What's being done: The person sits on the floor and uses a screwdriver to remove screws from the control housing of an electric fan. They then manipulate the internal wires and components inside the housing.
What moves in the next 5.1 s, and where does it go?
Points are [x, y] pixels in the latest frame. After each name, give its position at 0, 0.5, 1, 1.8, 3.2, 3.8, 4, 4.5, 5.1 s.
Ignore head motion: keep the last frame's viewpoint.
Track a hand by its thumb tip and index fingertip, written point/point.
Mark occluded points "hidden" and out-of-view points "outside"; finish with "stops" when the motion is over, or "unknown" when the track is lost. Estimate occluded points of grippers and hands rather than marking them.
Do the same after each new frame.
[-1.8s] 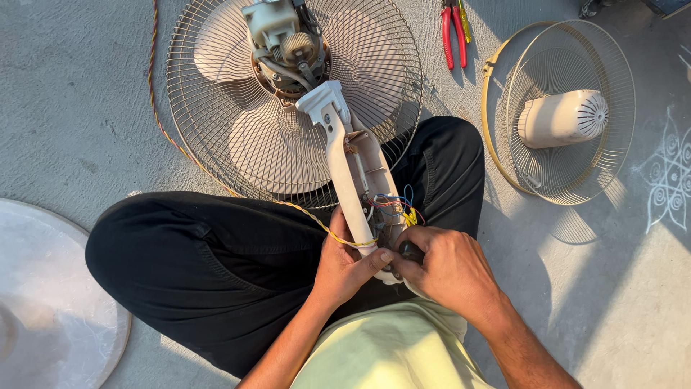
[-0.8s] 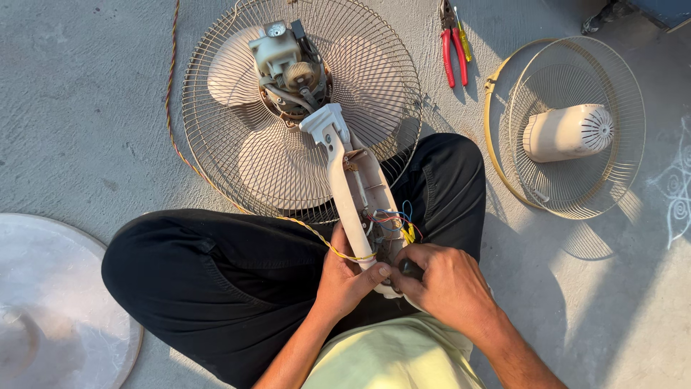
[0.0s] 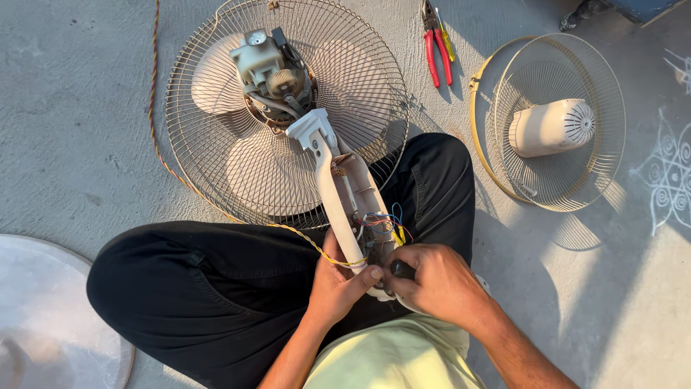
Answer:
black-handled screwdriver: [399, 269] [455, 244] [463, 250] [504, 183] [443, 221] [453, 239] [488, 186] [422, 189] [405, 193]
left hand: [382, 272]/[362, 219] [377, 268]/[363, 224] [377, 267]/[365, 224] [380, 272]/[374, 227] [372, 277]/[366, 230] [373, 277]/[366, 229] [373, 275]/[368, 227] [373, 273]/[368, 230] [373, 277]/[365, 236]
right hand: [388, 279]/[392, 273] [439, 260]/[433, 248] [444, 259]/[442, 247] [466, 183]/[474, 171] [400, 275]/[390, 272] [464, 267]/[431, 234] [483, 207]/[471, 173] [429, 203]/[455, 170] [406, 210]/[425, 178]

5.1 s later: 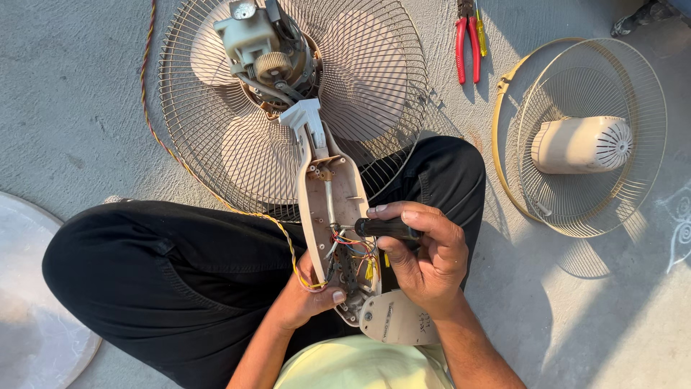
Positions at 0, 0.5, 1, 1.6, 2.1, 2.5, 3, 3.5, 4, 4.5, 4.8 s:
black-handled screwdriver: [380, 228] [377, 229] [377, 227] [375, 231] [367, 235] [362, 245] [357, 247] hidden hidden hidden hidden
left hand: [345, 295]/[346, 246] [345, 293]/[347, 245] [345, 293]/[346, 244] [344, 291]/[345, 243] [342, 291]/[344, 243] [340, 291]/[344, 244] [342, 293]/[346, 245] [343, 293]/[346, 242] [349, 294]/[350, 242] [348, 292]/[350, 245] [344, 318]/[335, 267]
right hand: [380, 246]/[405, 216] [377, 245]/[403, 219] [378, 246]/[402, 218] [372, 250]/[392, 222] [374, 242]/[386, 231] [366, 264]/[382, 240] [360, 257]/[372, 226] [359, 255]/[355, 221] [366, 258]/[350, 232] [358, 254]/[342, 228] [359, 260]/[351, 231]

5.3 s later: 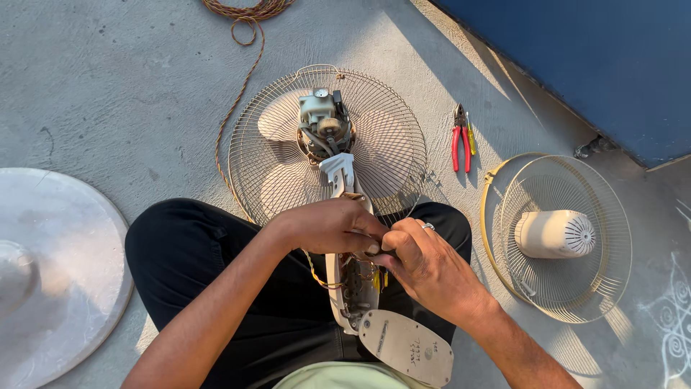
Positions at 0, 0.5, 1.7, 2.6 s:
electric fan with open beige control housing: [349, 194] [343, 188] [353, 192] [371, 197]
black-handled screwdriver: [382, 249] hidden [375, 232] [394, 224]
left hand: [372, 253]/[389, 246] [388, 257]/[398, 241] [363, 292]/[365, 249] [382, 295]/[383, 250]
right hand: [381, 262]/[391, 241] [402, 241]/[413, 236] [387, 241]/[392, 231] [403, 234]/[409, 205]

